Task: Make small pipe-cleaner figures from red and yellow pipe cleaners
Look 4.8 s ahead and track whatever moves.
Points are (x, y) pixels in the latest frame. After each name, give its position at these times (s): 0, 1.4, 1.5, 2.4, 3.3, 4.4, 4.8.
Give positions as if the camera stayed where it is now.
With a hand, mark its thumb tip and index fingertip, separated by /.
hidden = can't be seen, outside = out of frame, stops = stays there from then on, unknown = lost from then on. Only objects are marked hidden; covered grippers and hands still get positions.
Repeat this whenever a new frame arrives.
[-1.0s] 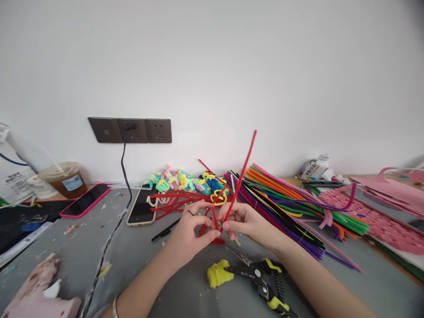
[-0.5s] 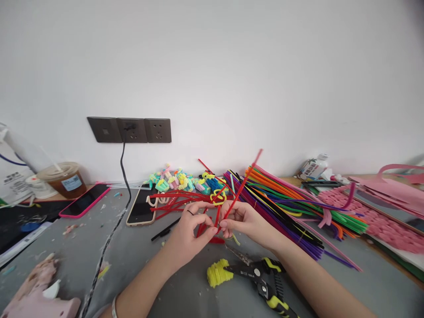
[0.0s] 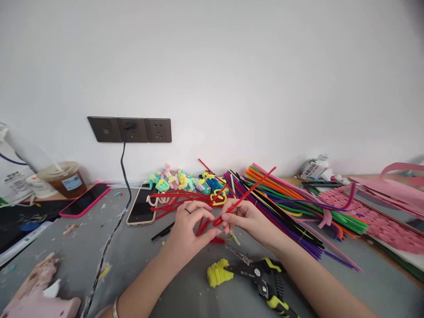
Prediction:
long red pipe cleaner: (238, 202) (241, 216) (239, 217) (239, 222) (229, 208) stops
left hand: (215, 225)/(214, 225) (218, 219)/(216, 219) (220, 221)/(218, 219) (211, 211)/(206, 213) (221, 224)/(208, 213) (218, 216)/(215, 226) (228, 231)/(218, 243)
right hand: (221, 216)/(223, 219) (221, 220)/(228, 223) (220, 223)/(228, 225) (214, 222)/(218, 220) (222, 214)/(224, 219) (222, 211)/(223, 214) (223, 217)/(224, 219)

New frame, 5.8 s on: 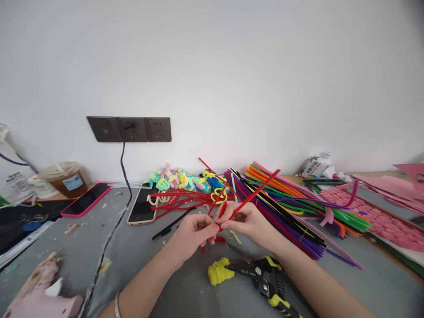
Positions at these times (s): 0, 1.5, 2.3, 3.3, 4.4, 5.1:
long red pipe cleaner: (235, 213) (246, 209) (234, 200) (233, 200) (240, 228) (223, 228)
left hand: (226, 223)/(216, 236) (213, 221)/(215, 228) (220, 222)/(217, 222) (219, 215)/(216, 218) (220, 220)/(219, 224) (230, 243)/(228, 251)
right hand: (221, 226)/(223, 228) (218, 218)/(220, 219) (226, 205)/(226, 206) (226, 203)/(231, 202) (221, 227)/(220, 230) (223, 239)/(225, 239)

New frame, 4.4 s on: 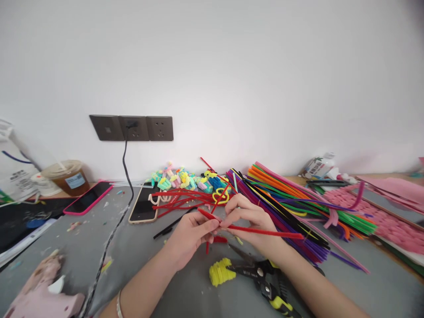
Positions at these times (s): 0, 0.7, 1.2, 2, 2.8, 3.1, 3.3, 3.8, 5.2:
long red pipe cleaner: (242, 229) (225, 228) (232, 245) (226, 218) (224, 213) (223, 214) (223, 214) (222, 215) (214, 217)
left hand: (222, 220)/(221, 225) (231, 243)/(230, 251) (239, 264)/(236, 274) (226, 230)/(217, 255) (220, 222)/(224, 231) (222, 222)/(224, 232) (221, 219)/(224, 228) (220, 218)/(222, 225) (218, 215)/(215, 222)
right hand: (223, 227)/(222, 230) (225, 239)/(227, 240) (232, 242)/(230, 241) (225, 221)/(229, 216) (224, 213)/(226, 213) (224, 211)/(228, 212) (224, 211)/(228, 211) (222, 212)/(223, 216) (224, 223)/(220, 227)

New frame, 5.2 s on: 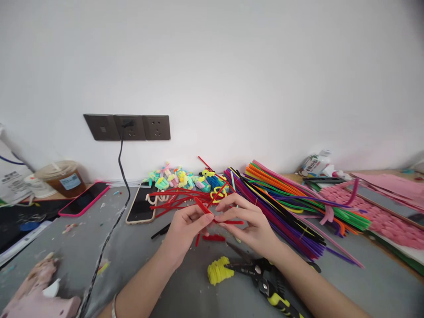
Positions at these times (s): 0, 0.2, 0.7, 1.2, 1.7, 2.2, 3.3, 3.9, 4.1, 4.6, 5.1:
long red pipe cleaner: (212, 216) (211, 217) (213, 219) (219, 224) (223, 229) (220, 217) (212, 214) (212, 216) (213, 218) (218, 199) (222, 205)
short folded red pipe cleaner: hidden hidden hidden hidden hidden hidden hidden hidden hidden (208, 220) (208, 205)
left hand: (215, 214)/(213, 221) (220, 217)/(214, 224) (223, 220)/(215, 228) (230, 232)/(221, 239) (230, 237)/(225, 245) (221, 228)/(221, 233) (204, 215)/(208, 219) (208, 219)/(211, 218) (208, 223)/(212, 220) (196, 222)/(201, 223) (210, 212)/(209, 213)
right hand: (222, 222)/(218, 225) (220, 226)/(219, 229) (222, 230)/(224, 230) (226, 226)/(226, 225) (224, 222)/(225, 222) (221, 215)/(230, 211) (220, 212)/(221, 217) (218, 219)/(218, 220) (218, 216)/(219, 220) (223, 204)/(227, 209) (222, 210)/(226, 213)

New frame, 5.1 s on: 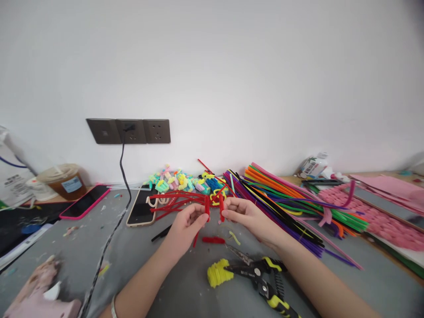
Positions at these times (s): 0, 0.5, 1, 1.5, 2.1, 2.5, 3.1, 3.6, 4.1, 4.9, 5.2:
long red pipe cleaner: (221, 208) (217, 216) (217, 217) (217, 217) (215, 218) (211, 220) (209, 221) (211, 224) (211, 222) (206, 220) (207, 220)
short folded red pipe cleaner: (207, 208) (213, 216) (213, 216) (214, 216) (212, 217) (208, 219) (207, 222) (210, 228) (212, 230) (204, 223) (205, 224)
short folded red pipe cleaner: (213, 240) (213, 240) (213, 240) (213, 240) (213, 240) (213, 240) (213, 240) (213, 240) (213, 240) (205, 227) (205, 228)
left hand: (210, 214)/(208, 216) (218, 222)/(217, 226) (218, 224)/(216, 226) (217, 225)/(216, 228) (220, 228)/(216, 230) (216, 230)/(213, 233) (199, 224)/(205, 211) (198, 226)/(208, 218) (208, 224)/(210, 228) (200, 224)/(205, 218) (192, 217)/(200, 214)
right hand: (221, 213)/(225, 215) (216, 222)/(223, 225) (217, 222)/(223, 226) (216, 222)/(223, 226) (216, 225)/(222, 225) (215, 225)/(220, 230) (221, 218)/(220, 221) (221, 215)/(219, 217) (221, 213)/(220, 217) (240, 187)/(235, 188) (236, 193)/(233, 194)

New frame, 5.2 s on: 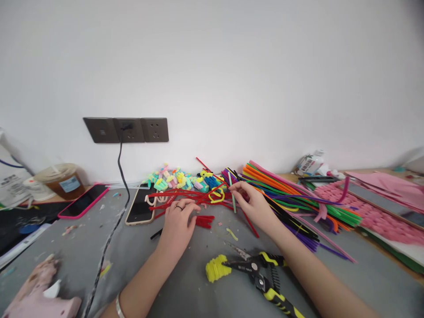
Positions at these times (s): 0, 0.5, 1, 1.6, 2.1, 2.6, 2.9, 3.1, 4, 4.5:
yellow coiled pipe-cleaner figure: (217, 269) (218, 267) (216, 261) (212, 223) (207, 213) (207, 210) (194, 207) (189, 203) (173, 198) (174, 200)
black and yellow pliers: (258, 271) (258, 271) (261, 272) (274, 260) (340, 267) (288, 257) (264, 253) (237, 207) (222, 196) (220, 199)
left hand: (190, 215)/(199, 212) (227, 272)/(208, 253) (217, 276)/(209, 261) (210, 231)/(210, 219) (214, 222)/(208, 215) (214, 219)/(211, 213) (208, 211)/(204, 213) (200, 205)/(197, 207) (187, 192)/(187, 201) (190, 197)/(187, 202)
right hand: (233, 191)/(230, 191) (234, 193)/(237, 204) (274, 299)/(277, 297) (281, 291)/(282, 289) (315, 275)/(316, 264) unknown

